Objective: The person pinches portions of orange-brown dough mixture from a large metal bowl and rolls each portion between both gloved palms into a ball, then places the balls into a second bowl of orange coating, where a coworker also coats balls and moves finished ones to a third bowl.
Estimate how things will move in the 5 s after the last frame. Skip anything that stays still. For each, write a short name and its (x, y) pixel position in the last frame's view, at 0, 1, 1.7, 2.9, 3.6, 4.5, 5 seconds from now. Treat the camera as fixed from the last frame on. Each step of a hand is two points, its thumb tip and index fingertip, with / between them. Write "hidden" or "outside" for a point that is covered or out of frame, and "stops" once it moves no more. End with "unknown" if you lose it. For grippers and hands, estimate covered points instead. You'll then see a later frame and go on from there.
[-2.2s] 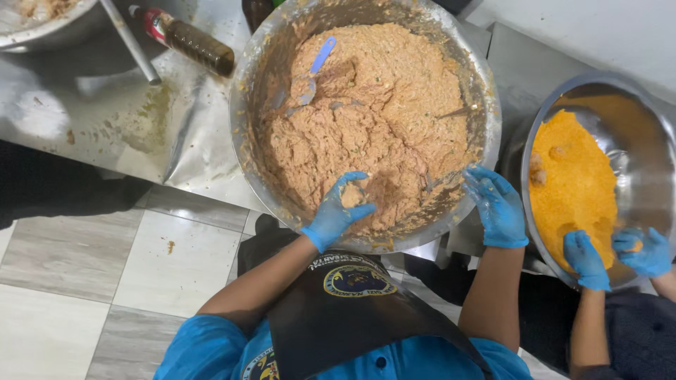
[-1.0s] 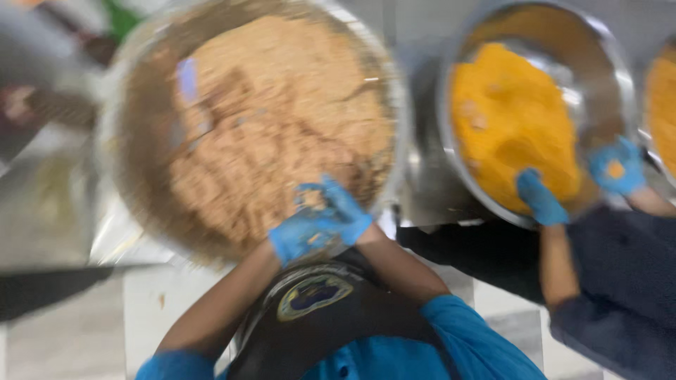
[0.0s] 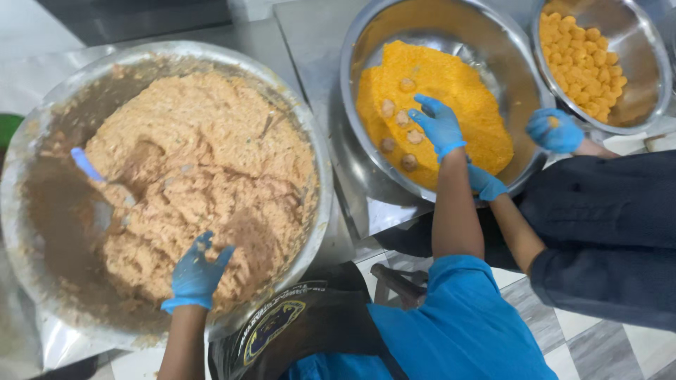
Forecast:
orange-brown dough portion: hidden hidden (283, 213) (284, 232) (263, 234) (278, 220) (263, 204)
left hand: (229, 250)/(209, 234) (243, 233)/(232, 227) (246, 216)/(259, 207) (255, 205)/(283, 196) (234, 213)/(268, 209) (263, 220)/(258, 205) (200, 207)/(210, 189)
right hand: (408, 114)/(414, 96) (281, 243)/(266, 224) (283, 228)/(273, 215) (302, 247)/(276, 211) (296, 172)/(291, 165) (277, 182)/(254, 193) (274, 176)/(249, 181)

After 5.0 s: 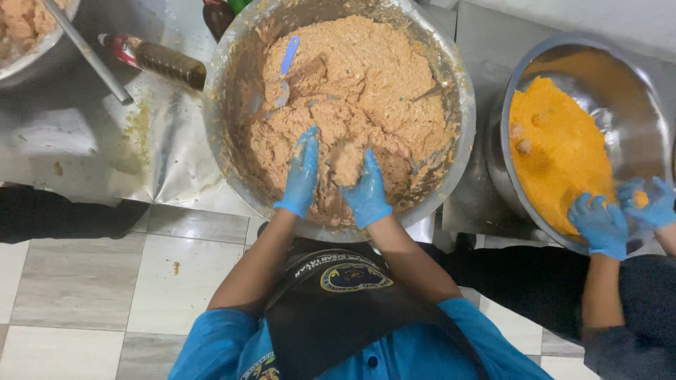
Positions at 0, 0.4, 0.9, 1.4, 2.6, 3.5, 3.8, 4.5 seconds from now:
orange-brown dough portion: (348, 165) (333, 165) (329, 166) (357, 162) (340, 171) (352, 164) (365, 162) (339, 158)
left hand: (309, 138)/(318, 128) (317, 145)/(345, 141) (316, 141)/(342, 137) (322, 144)/(329, 131) (323, 152)/(343, 148) (336, 150)/(359, 150) (343, 150)/(339, 129) (326, 140)/(341, 136)
right hand: (370, 146)/(347, 139) (331, 176)/(334, 151) (341, 164)/(338, 144) (380, 151)/(361, 138) (362, 177)/(356, 159) (359, 174)/(360, 147) (385, 146)/(365, 134) (360, 152)/(353, 136)

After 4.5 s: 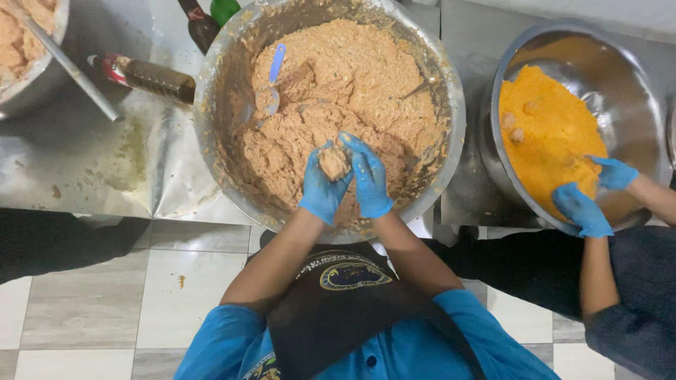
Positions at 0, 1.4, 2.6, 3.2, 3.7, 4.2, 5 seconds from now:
orange-brown dough portion: (334, 161) (333, 164) (346, 178) (356, 181) (362, 192) (361, 225) (358, 224)
left hand: (320, 145)/(335, 140) (319, 144)/(333, 139) (346, 163)/(352, 160) (371, 184)/(372, 175) (384, 201)/(377, 194) (372, 207)/(377, 203) (351, 186)/(379, 203)
right hand: (354, 155)/(345, 139) (358, 157)/(354, 133) (415, 156)/(391, 138) (441, 158)/(410, 140) (438, 164)/(405, 148) (363, 165)/(331, 185) (360, 189)/(337, 187)

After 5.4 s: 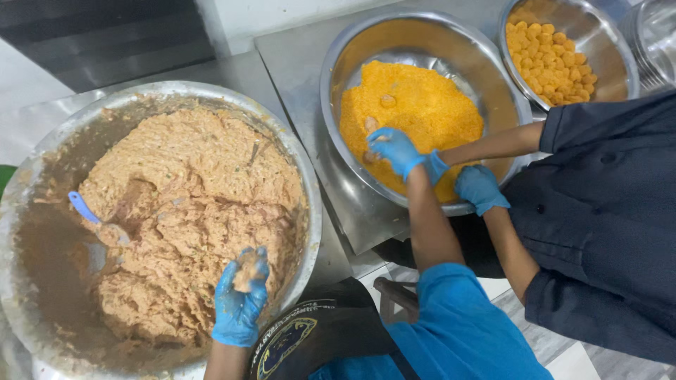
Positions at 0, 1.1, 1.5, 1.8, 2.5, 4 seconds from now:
orange-brown dough portion: (246, 273) (255, 255) (258, 255) (277, 255) (304, 272) (253, 262)
left hand: (231, 263)/(247, 250) (260, 252)/(262, 242) (276, 253)/(271, 241) (299, 256)/(292, 242) (310, 252)/(309, 245) (276, 263)/(264, 253)
right hand: (366, 142)/(363, 140) (402, 136)/(396, 130) (376, 142)/(368, 136) (371, 148)/(360, 141) (277, 212)/(259, 248) (408, 147)/(407, 139)

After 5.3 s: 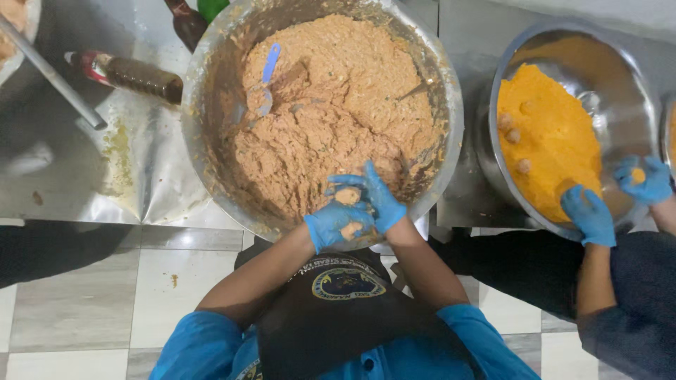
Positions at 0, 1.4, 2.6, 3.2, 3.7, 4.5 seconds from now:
orange-brown dough portion: (352, 229) (287, 209) (326, 181) (442, 175) (532, 151) (539, 133)
small dough ball: (348, 195) (533, 156) stops
left hand: (365, 217)/(366, 202) (280, 195)/(280, 185) (350, 197)/(341, 195) (301, 193)/(305, 191) (247, 204)/(244, 189) (298, 167)/(297, 168)
right hand: (372, 161)/(334, 181) (552, 136)/(543, 135) (389, 148)/(365, 155) (414, 174)/(416, 160) (548, 122)/(539, 127) (363, 201)/(355, 192)

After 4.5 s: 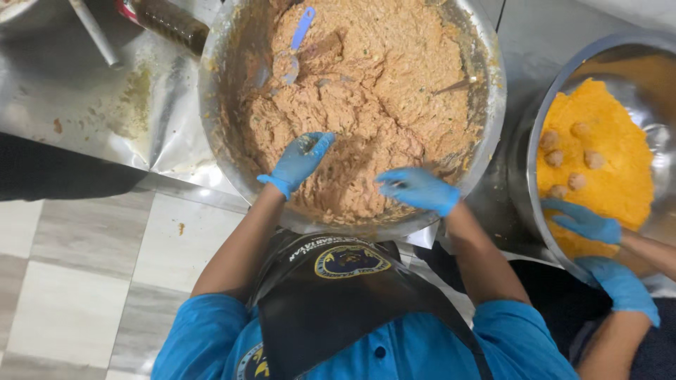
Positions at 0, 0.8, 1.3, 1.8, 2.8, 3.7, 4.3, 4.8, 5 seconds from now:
orange-brown dough lump: hidden hidden hidden (356, 173) (381, 139) (346, 135) (351, 132) (362, 125) (341, 129)
left hand: (330, 141)/(329, 141) (321, 132)/(327, 129) (321, 141)/(328, 137) (325, 130)/(337, 133) (359, 117)/(347, 87) (328, 105)/(355, 103) (328, 103)/(349, 99) (346, 116)/(361, 102) (324, 111)/(343, 108)
right hand: (389, 189)/(383, 178) (336, 189)/(331, 179) (317, 183)/(325, 173) (342, 163)/(333, 162) (396, 121)/(377, 109) (397, 124)/(388, 114) (389, 126)/(378, 109) (386, 128)/(371, 106) (360, 143)/(362, 115)

